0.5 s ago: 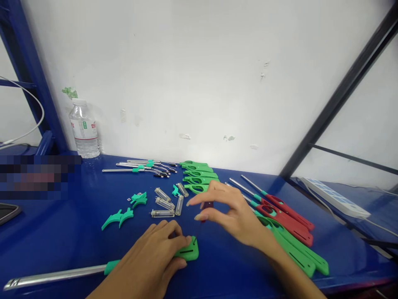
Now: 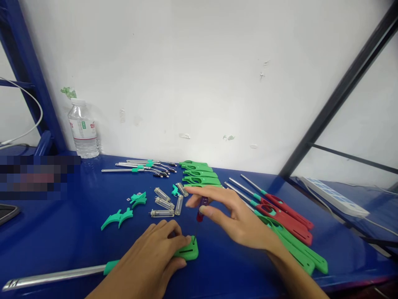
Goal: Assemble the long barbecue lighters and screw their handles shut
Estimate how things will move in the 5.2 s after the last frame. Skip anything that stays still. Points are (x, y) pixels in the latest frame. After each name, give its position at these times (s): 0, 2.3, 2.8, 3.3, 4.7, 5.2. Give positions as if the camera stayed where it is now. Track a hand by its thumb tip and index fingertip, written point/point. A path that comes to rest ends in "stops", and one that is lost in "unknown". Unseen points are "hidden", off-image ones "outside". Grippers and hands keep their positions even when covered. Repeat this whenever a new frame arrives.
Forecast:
green long barbecue lighter: (177, 250) hidden (163, 254) (170, 230) (168, 223) hidden
small screwdriver with purple and red handle: (202, 208) (196, 214) stops
right hand: (195, 207)/(180, 195) (193, 200)/(186, 197) (175, 274)/(186, 248) (180, 251)/(184, 224) (191, 198)/(189, 218) (188, 246)/(197, 245)

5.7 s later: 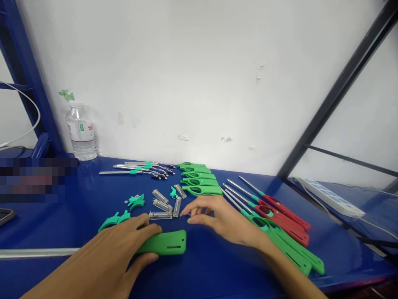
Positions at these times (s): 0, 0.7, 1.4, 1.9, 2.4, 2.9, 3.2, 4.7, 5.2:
right hand: (186, 222)/(182, 219) (175, 228)/(184, 230) (181, 217)/(180, 229) (180, 215)/(174, 216) (179, 229)/(172, 224) (182, 240)/(168, 226) (184, 239)/(166, 225) (191, 231)/(167, 230) (190, 230)/(167, 230)

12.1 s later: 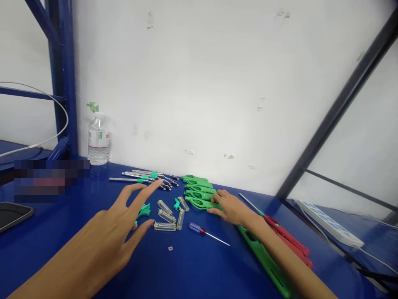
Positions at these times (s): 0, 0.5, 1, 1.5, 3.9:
green handle cover half: (204, 203) (212, 205) (192, 264) (215, 218) (217, 217)
green handle shell half: (204, 206) (212, 207) (190, 269) (187, 267) (187, 278)
left hand: (149, 210)/(159, 182) (149, 217)/(165, 192) (139, 204)/(150, 187) (146, 181)/(145, 174) unknown
right hand: (210, 210)/(208, 201) (217, 214)/(219, 206) (195, 298)/(204, 258) (219, 220)/(221, 216) (203, 289)/(204, 280)

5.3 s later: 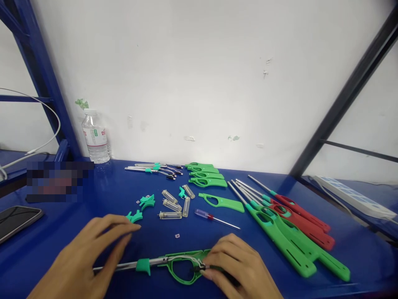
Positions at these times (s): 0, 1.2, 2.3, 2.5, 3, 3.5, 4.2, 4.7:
metal nozzle tube with teal collar and wires: (143, 265) (142, 262) (136, 264) stops
teal plastic trigger: (135, 217) (178, 250) (183, 264) (184, 266) (190, 268) (190, 267) stops

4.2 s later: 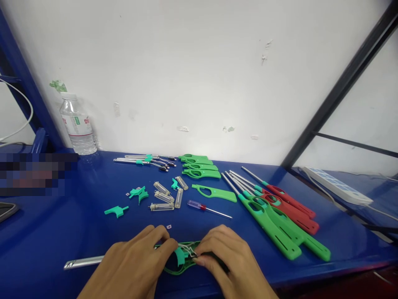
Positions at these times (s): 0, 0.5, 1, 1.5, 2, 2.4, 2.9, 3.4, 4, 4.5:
metal nozzle tube with teal collar and wires: (123, 257) (124, 257) (124, 257) (124, 256) (135, 255) (133, 254) stops

